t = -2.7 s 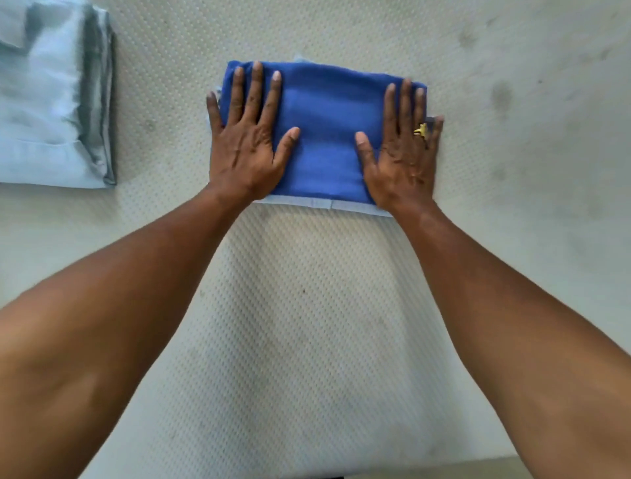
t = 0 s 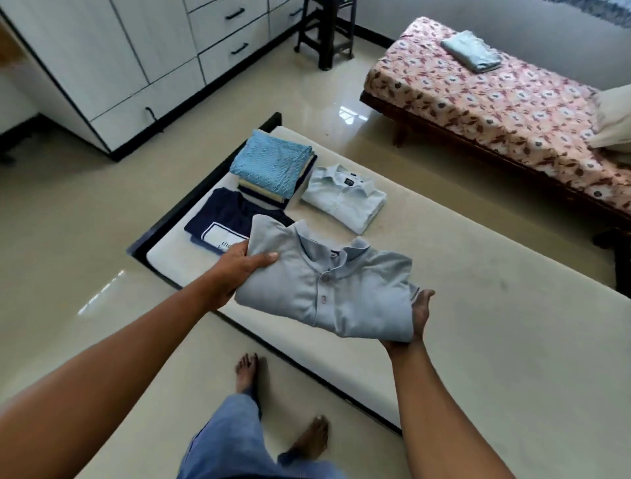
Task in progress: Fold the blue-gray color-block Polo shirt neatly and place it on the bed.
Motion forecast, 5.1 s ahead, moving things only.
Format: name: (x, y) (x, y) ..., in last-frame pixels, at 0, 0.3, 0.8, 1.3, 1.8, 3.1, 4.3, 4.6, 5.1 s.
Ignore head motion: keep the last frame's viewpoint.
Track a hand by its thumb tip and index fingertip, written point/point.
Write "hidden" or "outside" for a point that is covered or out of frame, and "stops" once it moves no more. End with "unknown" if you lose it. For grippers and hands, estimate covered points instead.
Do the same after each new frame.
blue-gray color-block polo shirt: (325, 284) (237, 263) (209, 244) (223, 202) (235, 213) (233, 209) (231, 214) (206, 195) (206, 195)
left hand: (276, 256)/(273, 251) (208, 238)/(206, 241) (179, 218)/(182, 227) (202, 185)/(204, 192) (204, 217)/(203, 208) (228, 215)/(233, 213) (203, 215)/(201, 204) (192, 196)/(195, 178) (100, 109)/(89, 78)
right hand: (410, 278)/(361, 269) (291, 272)/(296, 268) (254, 260)/(264, 255) (259, 226)/(267, 225) (260, 246)/(280, 246) (251, 223)/(253, 218) (255, 247)/(273, 241) (234, 216)/(252, 209) (139, 123)/(160, 105)

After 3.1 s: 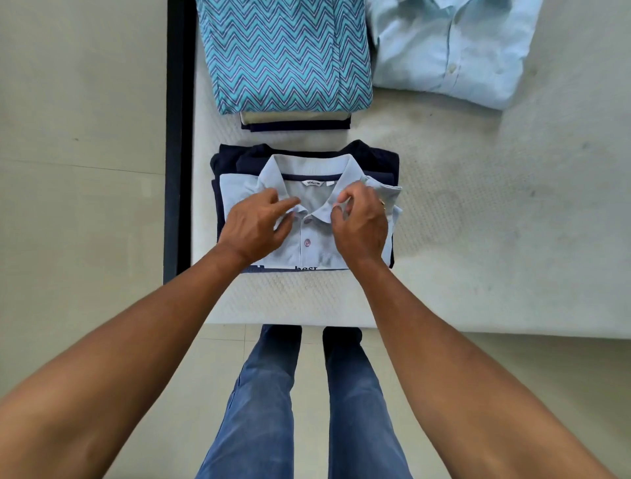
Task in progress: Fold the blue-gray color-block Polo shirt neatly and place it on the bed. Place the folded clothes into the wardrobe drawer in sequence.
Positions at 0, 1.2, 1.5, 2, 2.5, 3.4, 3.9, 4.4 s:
blue-gray color-block polo shirt: (309, 217) (307, 225) (283, 274) (283, 274) (283, 274) hidden hidden hidden
left hand: (288, 214)/(292, 202) (244, 237)/(219, 211) (232, 263)/(200, 210) unknown
right hand: (338, 208)/(341, 200) (368, 249)/(389, 218) (341, 252)/(361, 208) outside unknown

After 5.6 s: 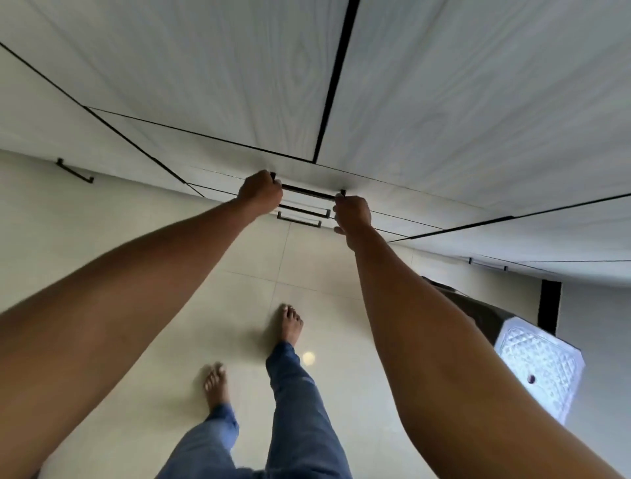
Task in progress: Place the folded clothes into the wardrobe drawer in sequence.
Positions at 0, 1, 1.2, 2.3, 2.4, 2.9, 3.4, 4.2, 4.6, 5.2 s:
white wardrobe drawer with black handle: (308, 181) (291, 202) (292, 218) (276, 280) (274, 286) (267, 304) (258, 336) (230, 453) (230, 453) hidden
left hand: (275, 180)/(268, 186) (257, 234)/(266, 239) (250, 264)/(257, 273) (223, 361)/(229, 367) (222, 366)/(227, 371) (218, 386)/(223, 391) (212, 415)/(217, 419) outside outside outside
right hand: (338, 197)/(332, 211) (329, 251)/(319, 256) (322, 282)/(312, 287) (299, 371)/(290, 383) (298, 376)/(288, 388) (293, 396)/(284, 408) (289, 425)/(277, 441) outside outside outside

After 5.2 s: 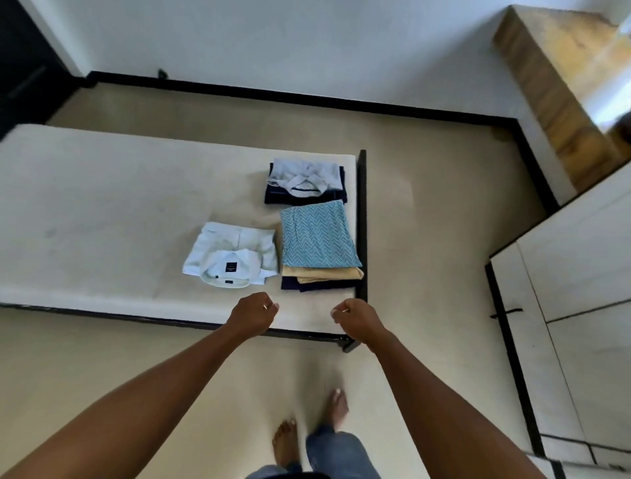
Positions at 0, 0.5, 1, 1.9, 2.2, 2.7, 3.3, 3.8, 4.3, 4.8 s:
left hand: (277, 305)/(270, 313) (234, 260)/(229, 265) (233, 224)/(232, 226) (274, 233)/(275, 231) (255, 226)/(246, 230) (247, 233)/(245, 231) (199, 246)/(203, 250) (215, 227)/(209, 229) (236, 217)/(230, 222) (222, 213)/(223, 222)
right hand: (333, 311)/(335, 317) (289, 253)/(292, 260) (257, 267)/(257, 272) (274, 274)/(269, 277) (272, 285)/(256, 289) (234, 266)/(243, 271) (247, 223)/(248, 224) (259, 265)/(265, 271) (256, 259)/(260, 266) (269, 261)/(263, 267)

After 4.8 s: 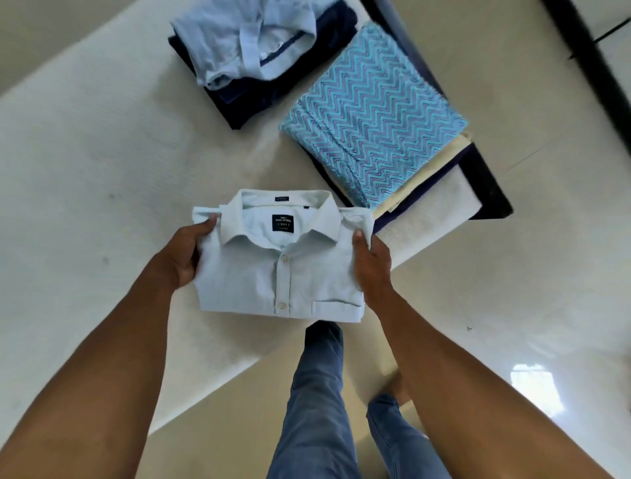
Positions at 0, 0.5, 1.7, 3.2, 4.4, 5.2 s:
pale blue button-up shirt: (282, 257) (535, 388) outside outside outside outside
left hand: (219, 216)/(235, 226) (490, 326)/(497, 318) outside outside outside (452, 287)/(412, 244)
right hand: (360, 229)/(351, 241) outside outside outside outside (572, 171)/(568, 125)

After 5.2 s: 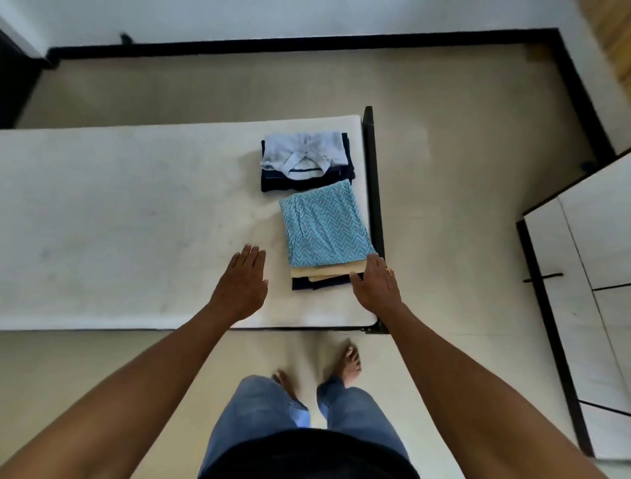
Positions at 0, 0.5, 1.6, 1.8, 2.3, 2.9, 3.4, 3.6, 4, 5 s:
clothes stack with teal zigzag top: (325, 230) (325, 230) (327, 232) (326, 229) (312, 234) (327, 226) (413, 380) outside outside outside
left hand: (262, 285)/(258, 255) (291, 219)/(294, 204) (326, 205)/(325, 202) (323, 202)/(321, 207) (305, 204)/(306, 212) (320, 192)/(320, 202) (420, 354)/(412, 336) outside/(542, 471) outside outside
right hand: (354, 275)/(371, 258) (339, 276)/(349, 284) (357, 266)/(352, 268) (355, 257)/(349, 262) (333, 256)/(333, 257) (364, 264)/(364, 263) outside/(459, 456) outside outside outside

